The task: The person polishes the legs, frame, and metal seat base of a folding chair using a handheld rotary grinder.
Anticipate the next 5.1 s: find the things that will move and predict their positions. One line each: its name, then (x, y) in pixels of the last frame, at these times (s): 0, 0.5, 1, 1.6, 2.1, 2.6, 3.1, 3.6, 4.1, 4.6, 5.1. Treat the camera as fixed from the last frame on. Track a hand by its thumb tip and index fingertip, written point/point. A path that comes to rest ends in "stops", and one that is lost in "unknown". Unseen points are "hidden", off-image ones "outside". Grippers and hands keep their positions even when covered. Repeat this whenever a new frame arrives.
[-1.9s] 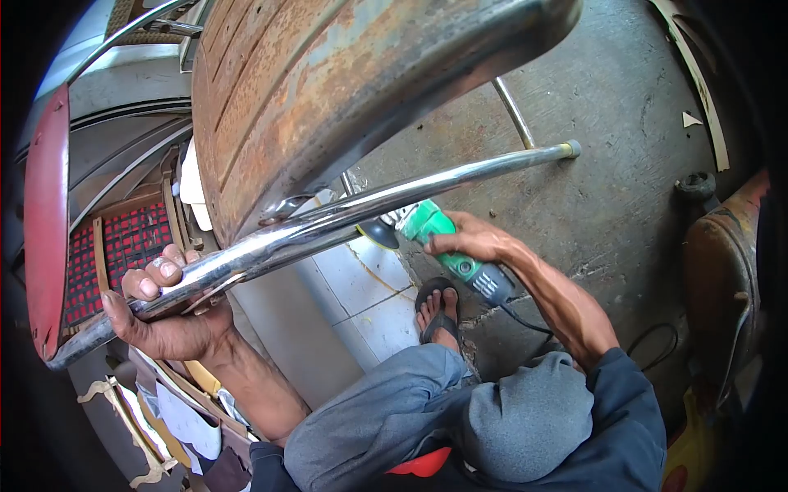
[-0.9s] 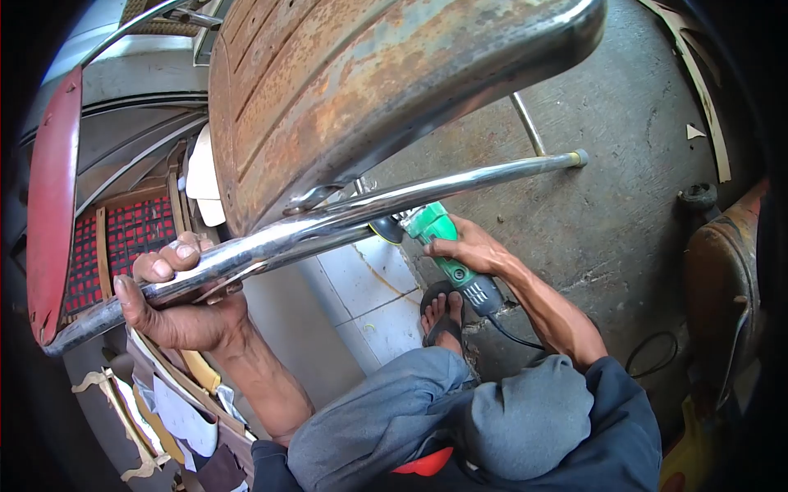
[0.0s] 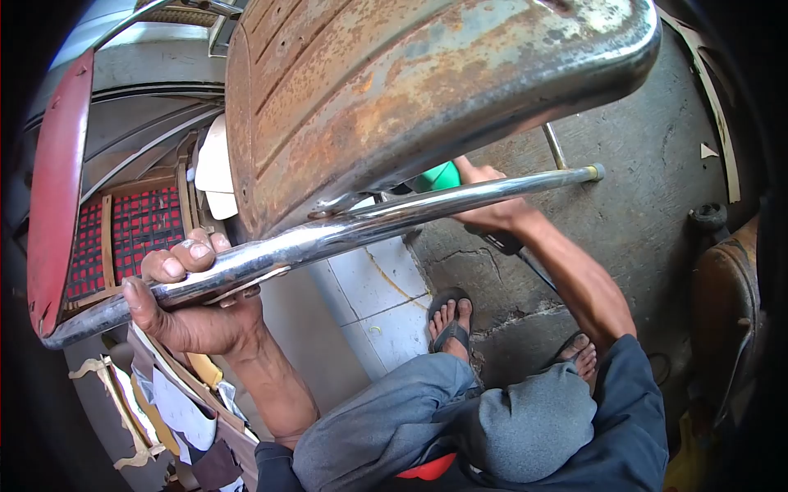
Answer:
rusty metal folding chair with red backrest: (363, 86) (355, 78) (357, 72) (367, 81) (379, 80) (374, 85) (376, 95) (370, 79) (370, 48) (324, 45) (248, 66)
green handheld angle grinder: (443, 180) (446, 213) (439, 228) (458, 202) (463, 203) (457, 200) (462, 202) (466, 205) (508, 267) (601, 283) (554, 293)
left hand: (124, 291)/(170, 275) (136, 281)/(172, 257) (132, 279)/(170, 251) (127, 283)/(185, 271) (122, 283)/(180, 267) (123, 283)/(182, 269) (123, 287)/(183, 274) (123, 281)/(181, 278) (157, 296)/(203, 262) (227, 286)/(227, 240) (260, 267)/(253, 233)
right hand: (449, 204)/(450, 175) (431, 206)/(429, 182) (433, 241)/(426, 221) (455, 217)/(457, 211) (464, 213)/(465, 208) (460, 211)/(462, 208) (454, 201)/(461, 203) (461, 206)/(464, 205) (507, 290)/(501, 266) (584, 308)/(600, 260) (529, 320)/(569, 277)

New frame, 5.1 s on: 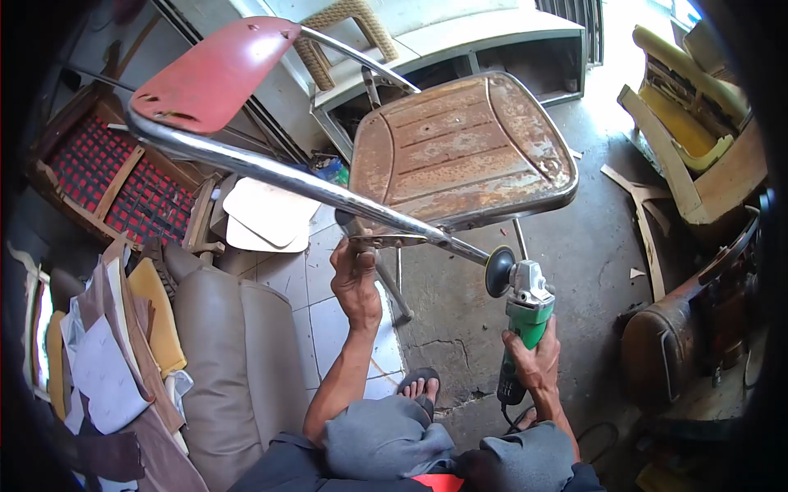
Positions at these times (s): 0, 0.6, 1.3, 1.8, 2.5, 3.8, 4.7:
rusty metal folding chair with red backrest: (437, 154) (524, 82) outside outside outside outside (524, 51)
green handheld angle grinder: (527, 320) (636, 275) (663, 99) (636, 7) (600, 19) (624, 56) (643, 132)
left hand: (369, 253)/(364, 236) (476, 122)/(479, 108) outside outside outside outside outside
right hand: (514, 331)/(534, 316) (621, 279)/(629, 268) (666, 80)/(668, 131) unknown

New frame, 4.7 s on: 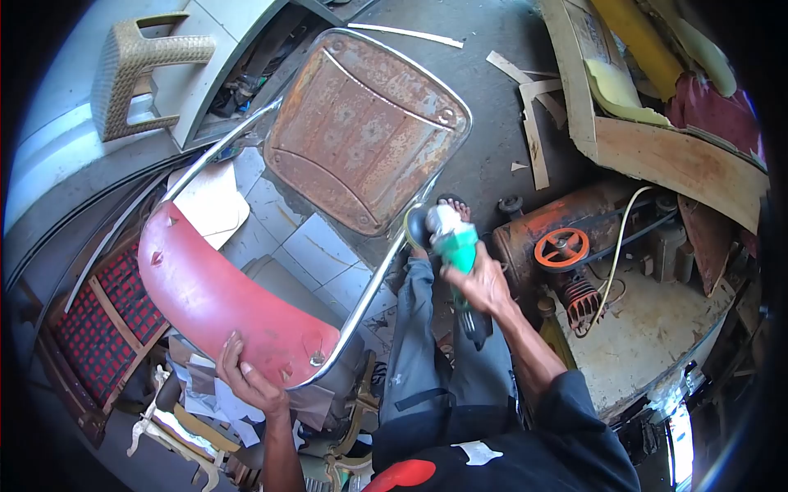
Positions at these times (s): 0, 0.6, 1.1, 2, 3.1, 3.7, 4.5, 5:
rusty metal folding chair with red backrest: (357, 141) (366, 145) (376, 169) (389, 192) (643, 147) (659, 52) (622, 65) (621, 72)
green handheld angle grinder: (458, 252) (434, 297) (418, 314) (457, 346) (606, 292) (630, 216) (593, 193) (530, 125)
left hand: (245, 363)/(238, 341) (246, 363)/(243, 341) (249, 363)/(250, 341) (272, 374)/(294, 350) unknown
right hand: (443, 278)/(464, 257) (422, 318)/(441, 297) (404, 333)/(418, 312) (447, 355)/(447, 338) (601, 332)/(594, 271) (640, 253)/(614, 205) (611, 215)/(577, 179) (545, 120)/(530, 123)

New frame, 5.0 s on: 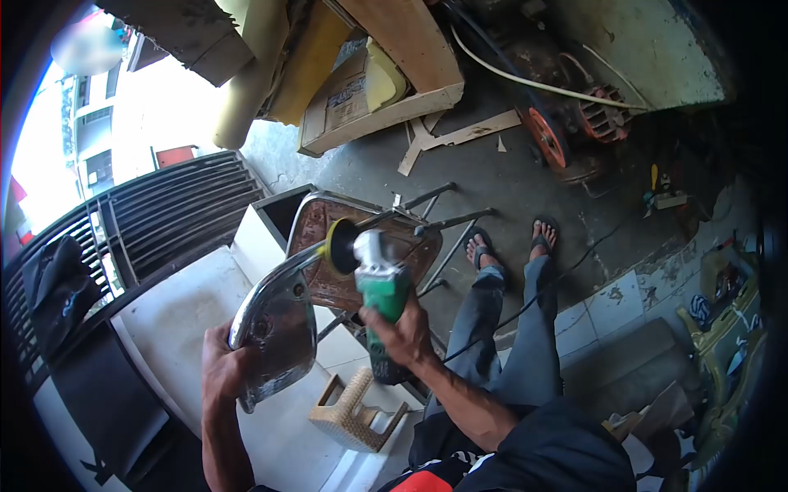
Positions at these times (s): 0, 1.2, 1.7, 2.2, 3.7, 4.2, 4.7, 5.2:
rusty metal folding chair with red backrest: (326, 271) (320, 306) (315, 307) (307, 312) (271, 367) (267, 373) (282, 403) (272, 428)
green handheld angle grinder: (384, 293) (373, 277) (369, 280) (345, 303) (284, 339) (231, 313) (239, 418) (210, 416)
left hand: (255, 352)/(261, 338) (250, 345)/(252, 323) (243, 345)/(244, 326) (245, 350)/(249, 327) (219, 385)/(248, 359) (205, 401)/(244, 376) (239, 416)/(264, 395) (240, 431)/(256, 409)
right hand: (371, 304)/(392, 273) (351, 296)/(374, 271) (355, 291)/(371, 275) (329, 315)/(354, 287) (279, 363)/(295, 314) (245, 360)/(258, 294) (256, 435)/(224, 404) (236, 441)/(208, 420)

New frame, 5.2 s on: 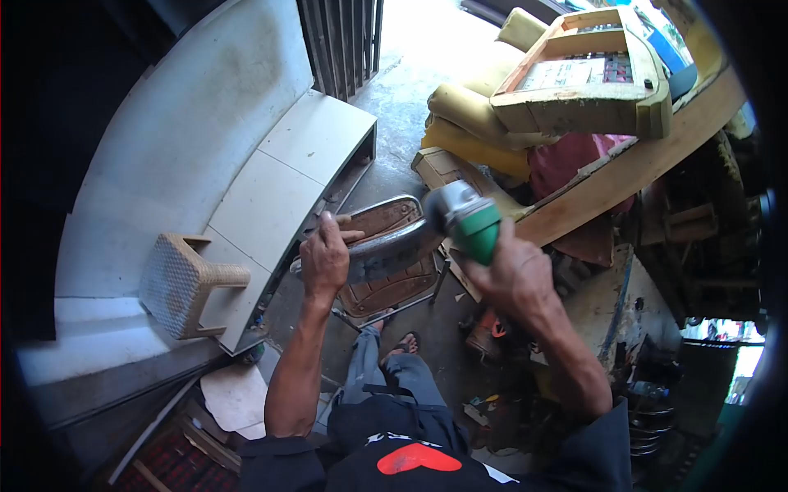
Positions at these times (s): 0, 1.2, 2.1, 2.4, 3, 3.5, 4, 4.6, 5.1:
rusty metal folding chair with red backrest: (382, 258) (408, 279) (429, 272) (429, 270) (437, 266) (447, 257) (435, 282) (421, 290) (429, 284)
green handheld angle grinder: (475, 228) (505, 239) (527, 255) (520, 270) (534, 232) (523, 257) (485, 267) (454, 284) (476, 260)
left hand: (328, 210)/(349, 221) (355, 266)/(355, 255) (360, 264)/(355, 262) (358, 260)/(352, 261) (358, 283)/(352, 285) (406, 289)/(381, 282) (401, 286)/(373, 302) (385, 309)/(359, 327) (391, 310)/(367, 326)
right hand: (474, 259)/(500, 241) (516, 270)/(530, 236) (531, 285)/(548, 259) (528, 297)/(540, 268) (538, 248)/(530, 238) (525, 265)/(513, 265) (484, 275)/(482, 270) (452, 292)/(454, 290) (474, 265)/(466, 266)

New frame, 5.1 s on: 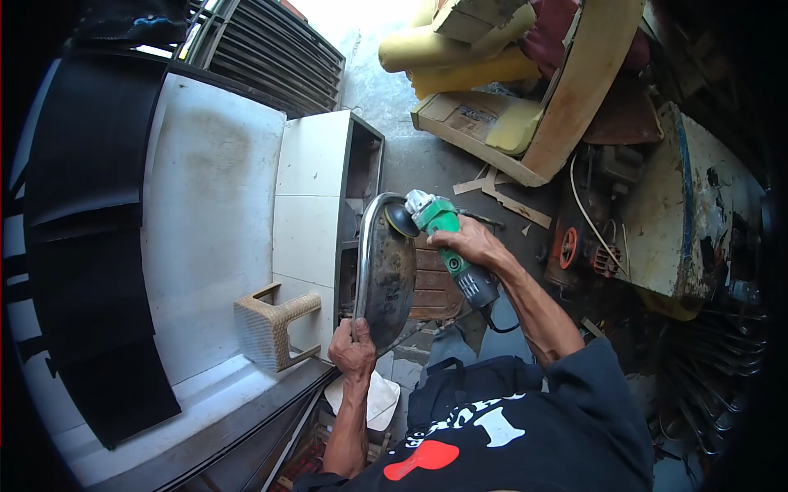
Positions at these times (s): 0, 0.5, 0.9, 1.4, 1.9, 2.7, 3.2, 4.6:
rusty metal folding chair with red backrest: (404, 273) (404, 274) (398, 290) (398, 296) (401, 289) (403, 288) (400, 299) (399, 320)
green handheld angle grinder: (443, 229) (444, 231) (428, 269) (432, 283) (441, 264) (441, 252) (444, 300) (435, 334)
left hand: (362, 316)/(357, 332) (360, 320)/(355, 336) (345, 322)/(350, 330) (346, 321)/(350, 329) (355, 321)/(355, 329) (356, 322)/(356, 331) (351, 323)/(354, 329) (353, 317)/(371, 305)
right hand: (433, 239)/(441, 236) (431, 245)/(443, 234) (420, 296)/(445, 269) (419, 299)/(446, 283) (424, 278)/(451, 262) (432, 268)/(442, 253) (426, 315)/(454, 300) (415, 346)/(445, 328)

